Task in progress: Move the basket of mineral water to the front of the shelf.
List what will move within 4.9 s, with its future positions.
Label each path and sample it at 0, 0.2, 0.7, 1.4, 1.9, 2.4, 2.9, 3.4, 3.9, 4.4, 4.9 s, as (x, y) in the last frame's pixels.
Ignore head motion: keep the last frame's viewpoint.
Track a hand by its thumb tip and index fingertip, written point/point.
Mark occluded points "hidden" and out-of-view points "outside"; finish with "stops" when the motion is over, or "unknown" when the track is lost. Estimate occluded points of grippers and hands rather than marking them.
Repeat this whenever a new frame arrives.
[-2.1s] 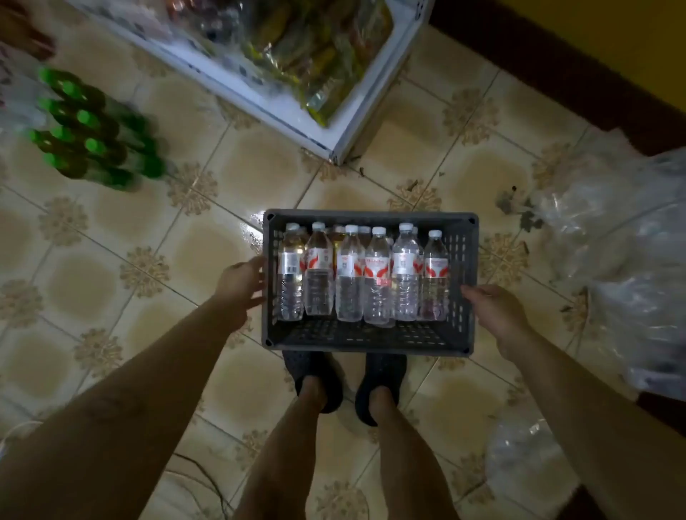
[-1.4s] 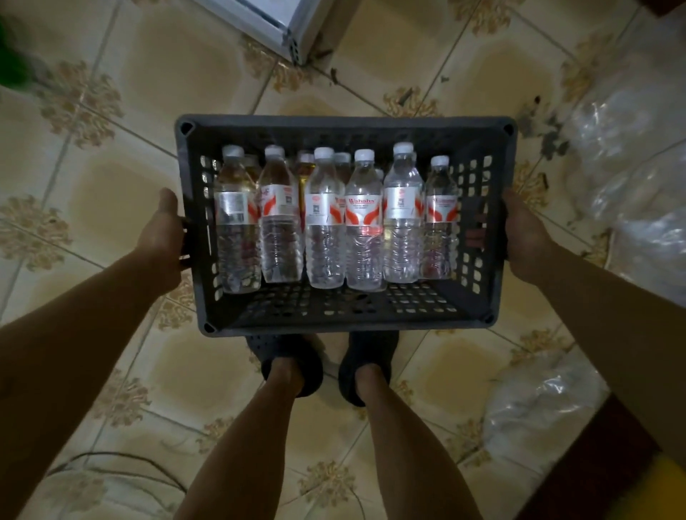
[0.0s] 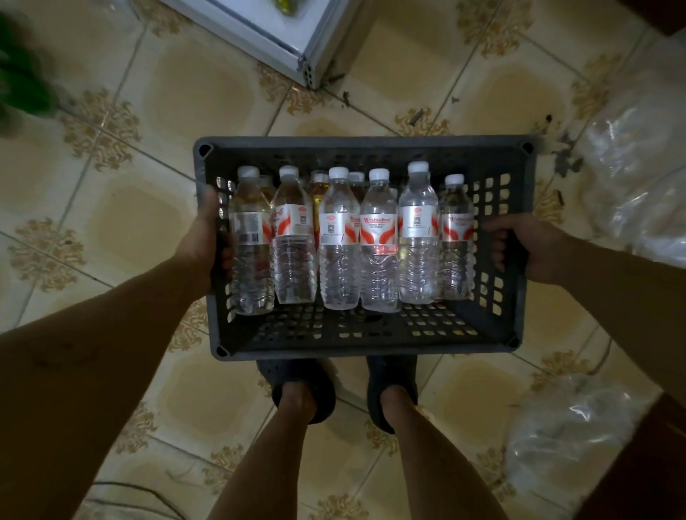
dark gray plastic basket: (366, 247) (361, 262) (345, 326) hidden hidden hidden hidden hidden hidden hidden hidden
left hand: (217, 192)/(228, 240) (229, 230)/(214, 254) (39, 340)/(31, 332) unknown
right hand: (482, 231)/(505, 233) (488, 243)/(512, 244) (663, 295)/outside unknown

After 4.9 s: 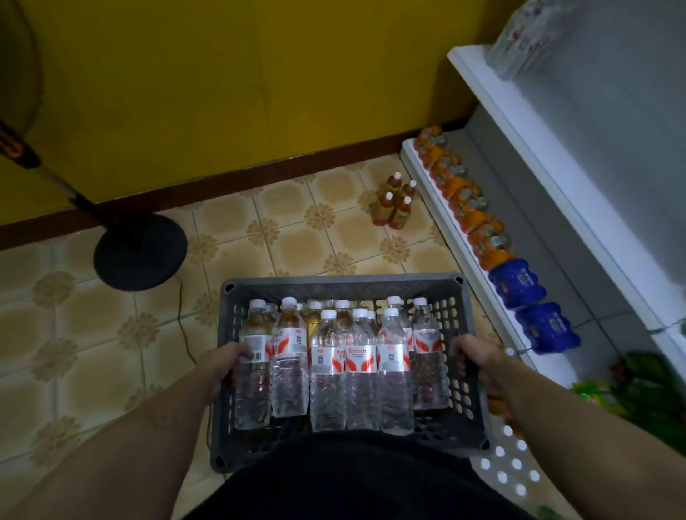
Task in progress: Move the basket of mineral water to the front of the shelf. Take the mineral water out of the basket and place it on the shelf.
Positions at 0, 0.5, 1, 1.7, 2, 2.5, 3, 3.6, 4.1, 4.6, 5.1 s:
dark gray plastic basket: (348, 368) (365, 250) (359, 215) (376, 237) (416, 258) (445, 274) (449, 271) (437, 274) stops
clear water bottle with red-white label: (394, 370) (394, 370) (394, 370) (394, 370) (394, 370) (394, 370) (394, 370) (394, 370) (394, 370) (394, 370) (450, 286)
left hand: (251, 358)/(242, 362) (288, 221)/(281, 216) (307, 181)/(304, 177) (342, 212)/(340, 205) (383, 226)/(382, 220) (424, 235)/(422, 230) (430, 230)/(430, 225) (422, 234)/(422, 228) (422, 230)/(420, 229) (427, 229)/(426, 220) (440, 266)/(440, 260)
right hand: (452, 357)/(458, 355) (451, 238)/(457, 229) (424, 221)/(429, 213) (429, 251)/(434, 247) (465, 276)/(471, 272) (485, 307)/(494, 304) (485, 304)/(492, 302) (469, 306)/(473, 305) (467, 305)/(472, 313) (455, 289)/(463, 305) (440, 287)/(445, 296)

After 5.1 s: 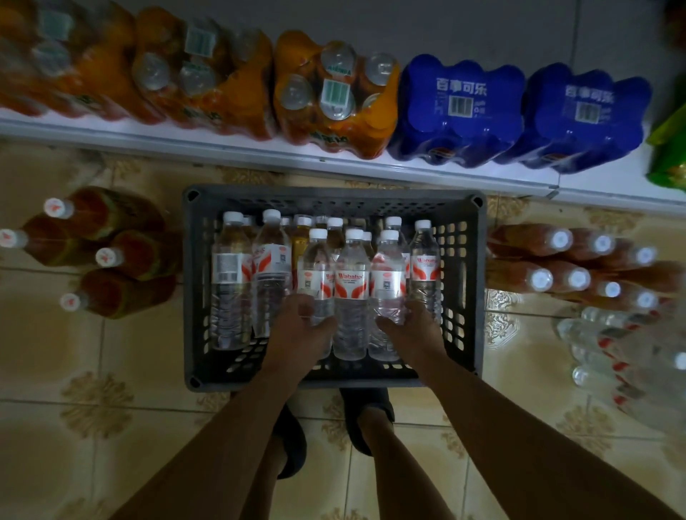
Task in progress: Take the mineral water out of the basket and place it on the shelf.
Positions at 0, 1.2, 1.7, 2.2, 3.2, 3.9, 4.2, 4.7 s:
clear water bottle with red-white label: (387, 295) (302, 350) hidden hidden hidden hidden hidden hidden
right hand: (377, 316)/(396, 303) outside/(235, 378) unknown

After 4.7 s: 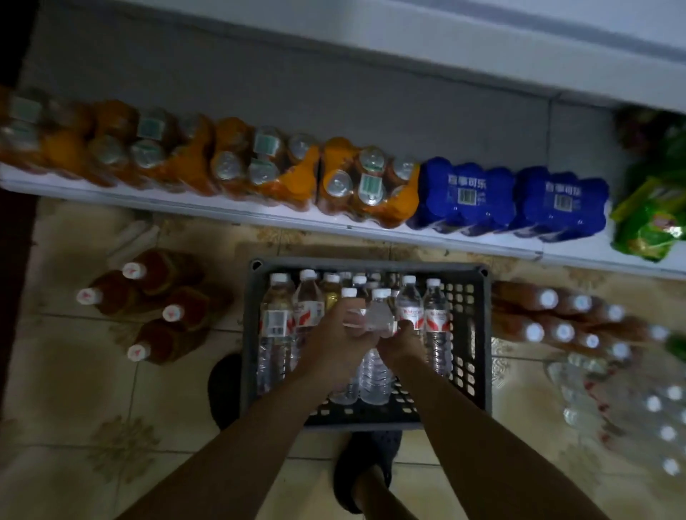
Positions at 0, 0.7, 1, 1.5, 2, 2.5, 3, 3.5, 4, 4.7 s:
clear water bottle with red-white label: (376, 348) (395, 348) (433, 346) hidden hidden hidden hidden hidden hidden hidden
left hand: (378, 333)/(369, 306) (393, 364)/(372, 321) (467, 403)/(410, 310) unknown
right hand: (367, 335)/(394, 324) (381, 338)/(396, 327) (403, 353)/(416, 309) unknown

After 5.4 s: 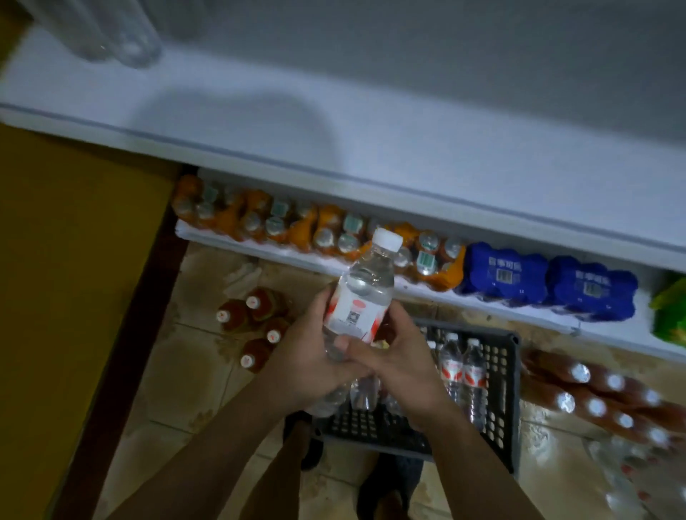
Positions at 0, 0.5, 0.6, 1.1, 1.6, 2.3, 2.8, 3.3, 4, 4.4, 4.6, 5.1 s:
clear water bottle with red-white label: (355, 319) (152, 66) outside outside outside outside stops
clear water bottle with red-white label: (366, 358) (366, 358) (366, 358) (366, 358) (366, 358) (366, 358) (366, 358) (366, 358) (366, 363) (366, 365) (380, 373) (343, 319)
left hand: (370, 362)/(355, 293) (178, 91)/outside (152, 51)/outside (79, 15)/outside outside outside (116, 56)/(82, 39) (315, 287)/(302, 268) (359, 378)/(352, 363) (370, 370)/(364, 358) (381, 370)/(367, 360) (370, 305)/(352, 271)
right hand: (337, 347)/(357, 306) (107, 115)/(141, 79) (78, 68)/(116, 24) (112, 12)/outside (126, 20)/outside (129, 29)/outside (138, 67)/(178, 34) (343, 309)/(351, 301) (356, 385)/(374, 382) (360, 375)/(375, 384) (375, 389)/(377, 393) (331, 378)/(342, 328)

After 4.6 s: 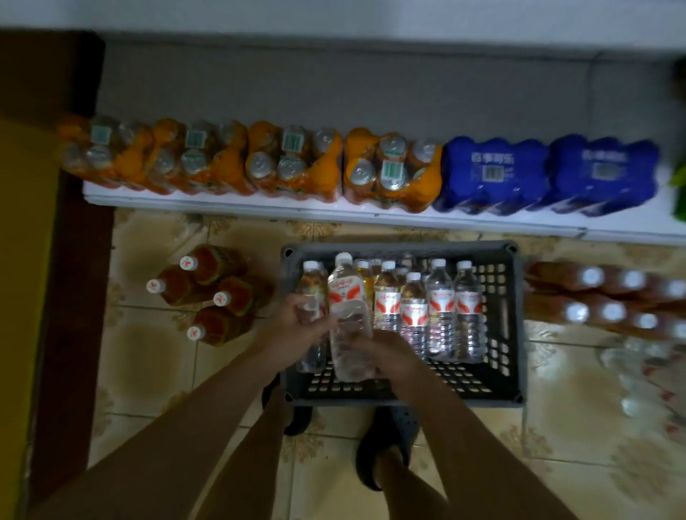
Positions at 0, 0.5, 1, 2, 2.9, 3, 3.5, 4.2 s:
clear water bottle with red-white label: (349, 317) (79, 196) hidden outside hidden hidden hidden hidden
left hand: (340, 311)/(323, 303) (184, 159)/(164, 110) unknown
right hand: (341, 337)/(348, 341) (139, 329)/(196, 240) outside outside (264, 289)/(271, 275) (288, 322)/(303, 310) (300, 325)/(313, 322) (293, 352)/(293, 350)

